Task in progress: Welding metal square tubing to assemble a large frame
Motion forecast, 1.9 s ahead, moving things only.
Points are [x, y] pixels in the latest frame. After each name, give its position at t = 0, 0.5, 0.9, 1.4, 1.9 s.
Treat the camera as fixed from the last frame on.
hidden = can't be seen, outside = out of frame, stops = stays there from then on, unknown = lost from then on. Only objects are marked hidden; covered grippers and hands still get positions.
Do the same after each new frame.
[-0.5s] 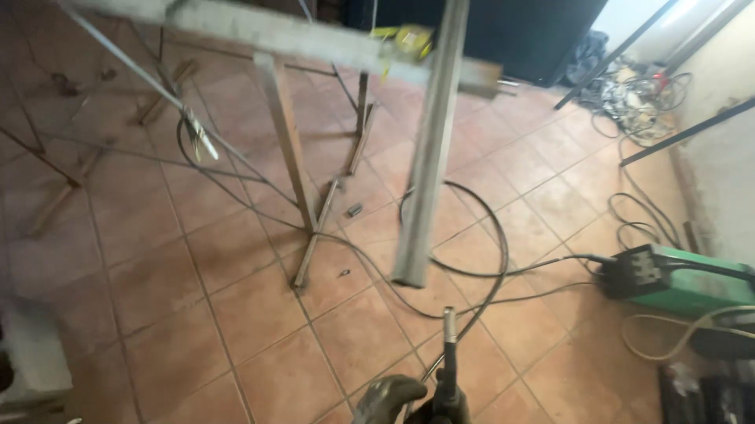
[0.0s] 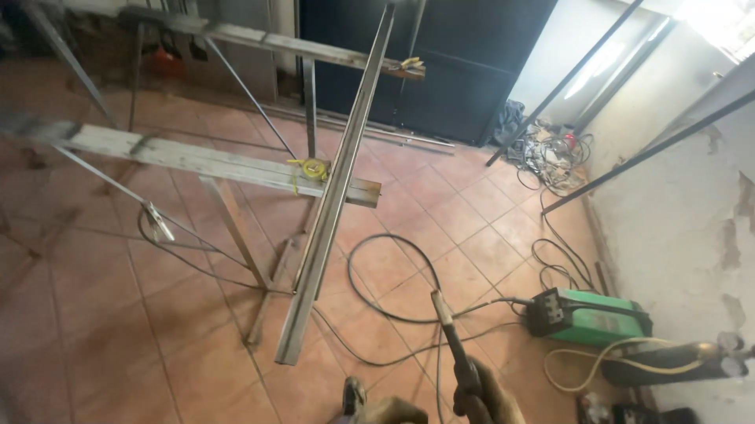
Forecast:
black MIG welding torch: hidden [518, 215] [484, 125] [423, 82] [404, 84]

